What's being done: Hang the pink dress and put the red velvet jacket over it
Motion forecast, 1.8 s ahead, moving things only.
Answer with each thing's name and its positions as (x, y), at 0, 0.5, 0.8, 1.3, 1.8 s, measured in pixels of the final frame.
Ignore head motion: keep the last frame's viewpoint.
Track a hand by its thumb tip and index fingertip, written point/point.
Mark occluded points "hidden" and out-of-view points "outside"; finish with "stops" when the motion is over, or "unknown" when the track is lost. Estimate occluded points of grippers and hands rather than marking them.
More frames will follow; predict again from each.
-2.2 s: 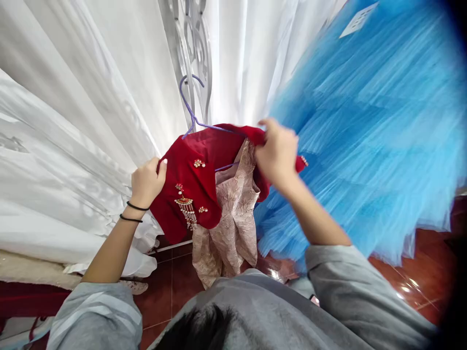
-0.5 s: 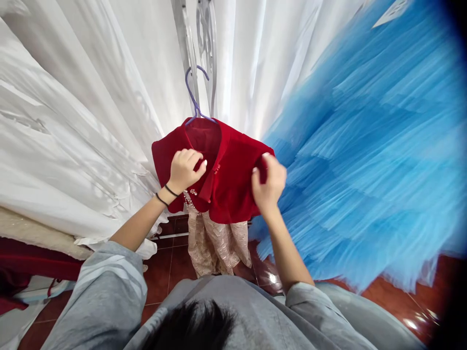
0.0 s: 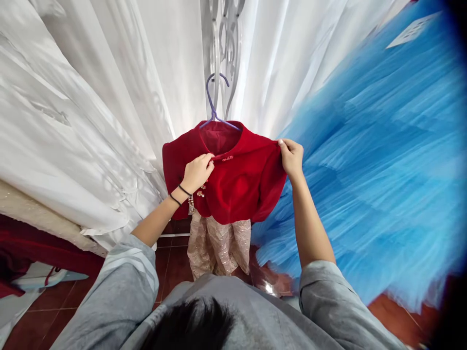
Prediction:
left hand: (211, 164)/(214, 162) (191, 143)/(185, 136) (194, 149)/(188, 136) (214, 177)/(211, 172) (195, 161)/(196, 164)
right hand: (282, 139)/(273, 146) (240, 145)/(239, 124) (229, 157)/(228, 136) (214, 190)/(213, 187) (239, 218)/(243, 216)

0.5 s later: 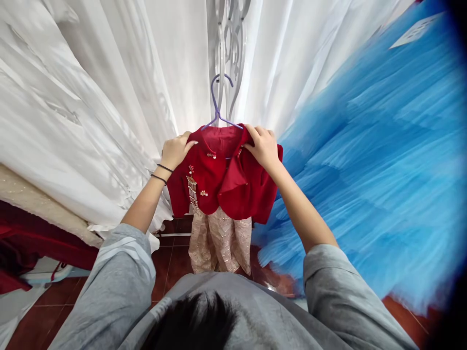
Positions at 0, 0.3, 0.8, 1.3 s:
left hand: (196, 142)/(190, 135) (198, 147)/(192, 135) (218, 175)/(214, 170) (200, 159)/(201, 162)
right hand: (244, 144)/(243, 123) (232, 156)/(232, 135) (218, 188)/(216, 186) (242, 216)/(246, 215)

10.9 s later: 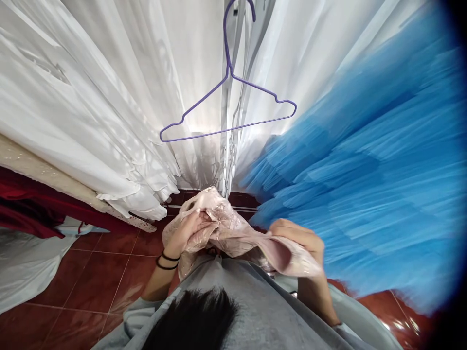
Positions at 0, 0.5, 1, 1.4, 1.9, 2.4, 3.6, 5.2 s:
pink brocade dress: (230, 231) (249, 235) (227, 224) (214, 206) (210, 193) (215, 187) (235, 179) (229, 177)
right hand: (277, 247)/(264, 238) (312, 208)/(310, 219) (285, 193)/(283, 196) (255, 182)/(257, 168) (264, 149)/(251, 161) (257, 185)/(251, 185) (281, 126)/(283, 128) unknown

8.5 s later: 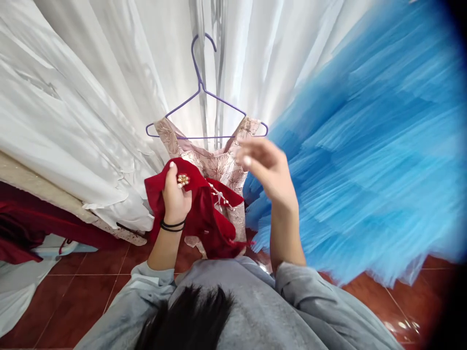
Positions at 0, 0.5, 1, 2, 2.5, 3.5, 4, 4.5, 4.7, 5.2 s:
red velvet jacket: hidden (177, 203) (201, 208) (271, 200) (231, 184) (144, 148) (153, 157) (147, 143) (169, 147) (186, 158)
pink brocade dress: (217, 170) (217, 170) (217, 170) (212, 188) (215, 192) (221, 201) stops
right hand: (238, 155)/(233, 142) (238, 196)/(237, 198) (242, 180)/(244, 187) (299, 165)/(300, 171) unknown

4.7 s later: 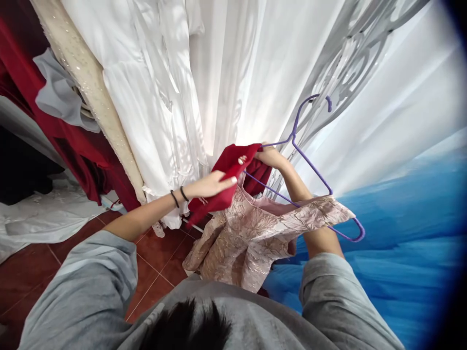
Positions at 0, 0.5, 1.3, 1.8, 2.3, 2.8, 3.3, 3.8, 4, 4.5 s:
red velvet jacket: (230, 175) (238, 187) (244, 183) (254, 192) (261, 195) (256, 185) (263, 184) (269, 194) stops
left hand: (241, 181)/(229, 191) (228, 160)/(228, 156) (236, 155)/(220, 156) (233, 159)/(218, 159) (230, 159)/(221, 162) (302, 191)/(303, 183) (328, 188)/(321, 196) (316, 158)/(307, 173) (312, 173)/(294, 176) (322, 159)/(300, 164)
right hand: (253, 153)/(254, 156) (262, 166)/(266, 168) (346, 217)/(334, 204) (383, 209)/(397, 209) (387, 221)/(392, 222) (361, 205)/(366, 214) (331, 176)/(316, 177) (345, 212)/(369, 201) (354, 208)/(354, 197) (328, 238)/(325, 234)

